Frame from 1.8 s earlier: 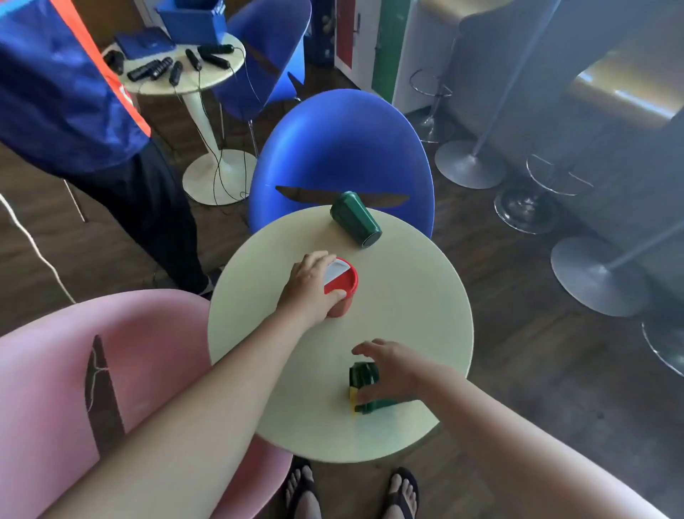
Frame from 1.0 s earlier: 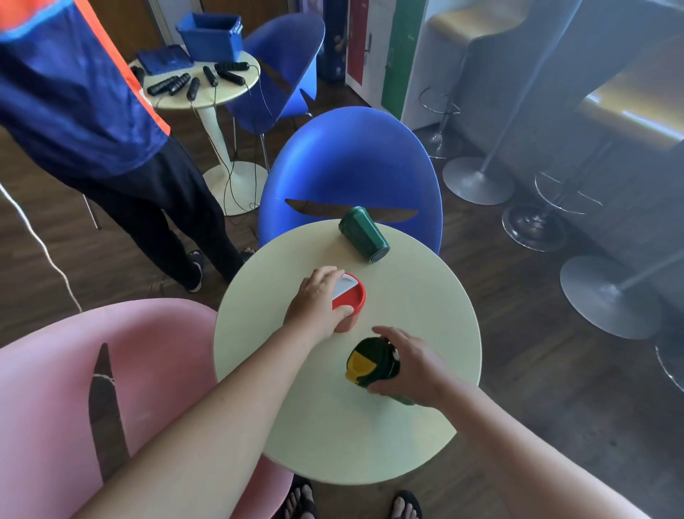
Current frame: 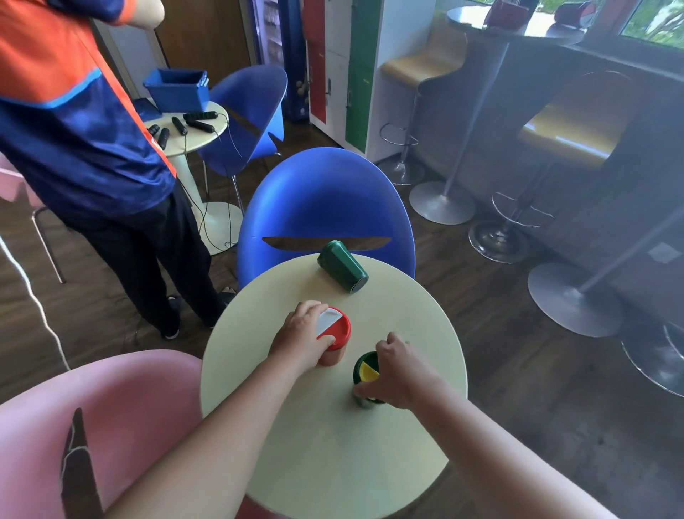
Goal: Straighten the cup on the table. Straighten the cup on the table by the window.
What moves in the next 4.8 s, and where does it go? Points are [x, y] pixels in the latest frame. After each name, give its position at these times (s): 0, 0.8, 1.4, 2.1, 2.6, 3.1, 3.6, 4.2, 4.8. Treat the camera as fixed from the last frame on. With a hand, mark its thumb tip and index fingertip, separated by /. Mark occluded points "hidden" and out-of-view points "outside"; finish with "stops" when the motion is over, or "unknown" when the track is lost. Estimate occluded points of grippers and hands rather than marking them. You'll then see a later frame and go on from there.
green cup with yellow lid flap: [370, 378] [353, 370] [356, 371] [356, 371] [356, 371] [356, 371] [356, 371] [356, 371] hidden
green cup with yellow lid flap: [343, 265] [343, 265] [343, 265] [342, 266] [366, 283] [383, 321] [376, 324] [378, 327] hidden
left hand: [332, 336]/[324, 303] [326, 335]/[325, 303] [325, 333]/[325, 300] [328, 331]/[326, 302] [326, 328]/[325, 305] [327, 327]/[325, 305] [329, 327]/[324, 306] [344, 309]/[333, 283] outside
right hand: [355, 390]/[381, 362] [344, 391]/[361, 352] [346, 307]/[368, 278] [325, 258]/[340, 248] [362, 295]/[369, 250] [375, 353]/[391, 301] [374, 354]/[382, 302] [401, 334]/[413, 274] outside

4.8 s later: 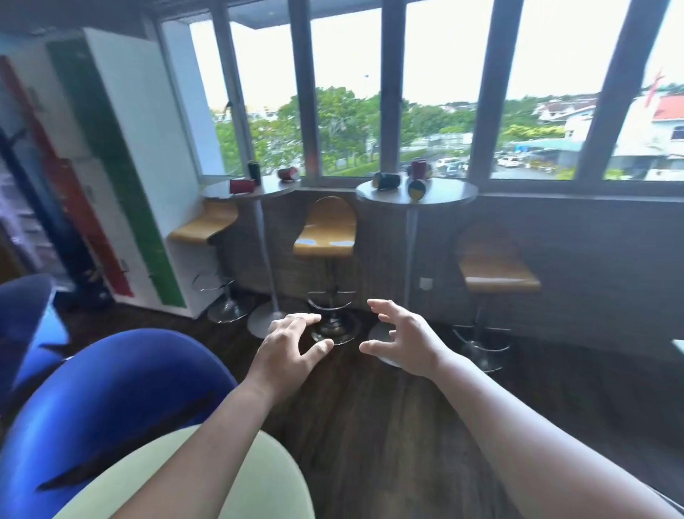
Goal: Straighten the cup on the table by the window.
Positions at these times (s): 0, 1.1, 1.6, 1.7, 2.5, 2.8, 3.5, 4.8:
dark green cup with yellow lid flap: [386, 181] [386, 181] [386, 181] [386, 181] [384, 176] [385, 178] [386, 179] [402, 170]
dark green cup with yellow lid flap: [417, 189] [417, 189] [417, 189] [417, 189] [413, 184] [414, 185] [422, 178] [424, 177]
left hand: [329, 341]/[319, 317] [424, 201]/[419, 195] [405, 186]/[400, 181] [401, 181]/[396, 177] [380, 177]/[374, 168] [381, 180]/[377, 172] [382, 186]/[377, 172] [407, 163]/[401, 164]
right hand: [360, 348]/[368, 301] [452, 207]/[457, 193] [424, 188]/[432, 178] [419, 185]/[428, 176] [401, 184]/[421, 180] [403, 184]/[422, 180] [413, 168]/[428, 162] [416, 164]/[427, 168]

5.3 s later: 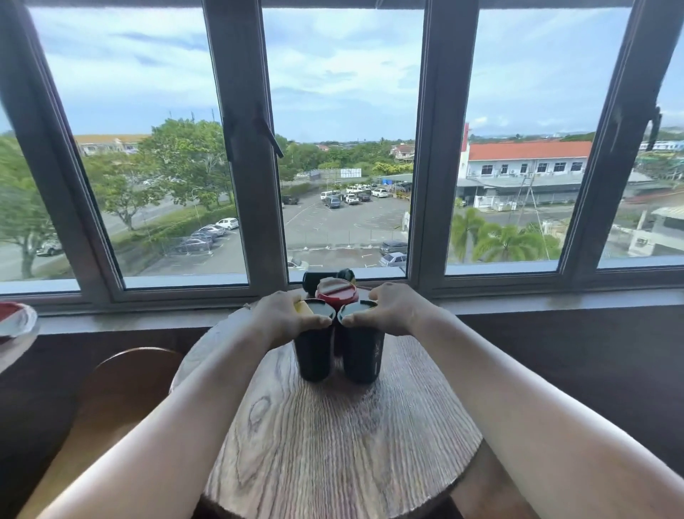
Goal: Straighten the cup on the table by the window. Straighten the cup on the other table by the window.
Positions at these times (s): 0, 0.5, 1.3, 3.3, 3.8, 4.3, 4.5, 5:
dark green cup with yellow lid flap: [314, 341] [318, 337] [333, 326] [330, 335] hidden hidden hidden hidden
dark green cup with yellow lid flap: [324, 280] [324, 280] [331, 283] [396, 305] hidden hidden hidden hidden
left hand: [333, 320]/[305, 320] [335, 317]/[305, 295] [338, 318]/[307, 293] [294, 283]/[266, 264] outside outside outside outside
right hand: [343, 314]/[372, 312] [358, 267]/[375, 260] [340, 284]/[345, 264] unknown

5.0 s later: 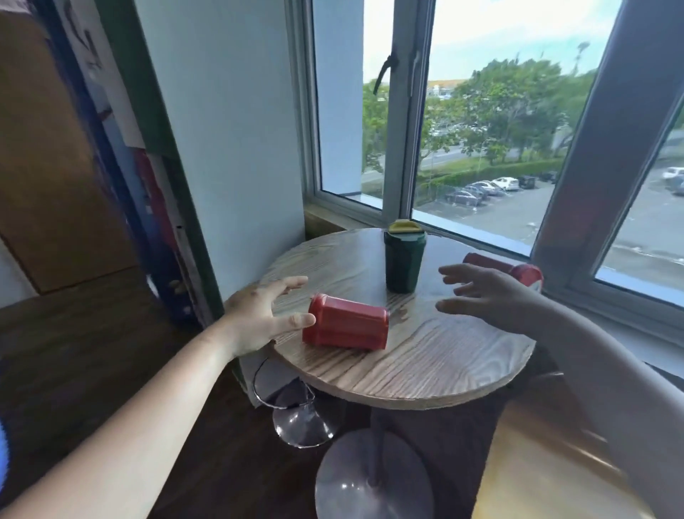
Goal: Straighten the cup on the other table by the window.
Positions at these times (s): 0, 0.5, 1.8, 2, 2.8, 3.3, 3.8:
red cup with white lid flap: [346, 323] [345, 326] [371, 277] [374, 277] stops
red cup with white lid flap: [504, 272] [504, 272] [499, 274] [500, 274] [436, 285] [436, 285] [425, 279]
left hand: [316, 319]/[312, 277] [308, 344]/[325, 291] [396, 257]/[371, 237] [402, 256]/[370, 240] [390, 259]/[370, 235] [388, 262]/[373, 221] [390, 265]/[371, 222]
right hand: [440, 304]/[436, 270] [505, 281]/[519, 258] [502, 283]/[526, 263] [501, 285]/[526, 262] [421, 264]/[446, 257] [424, 282]/[449, 234] [416, 275]/[444, 232]

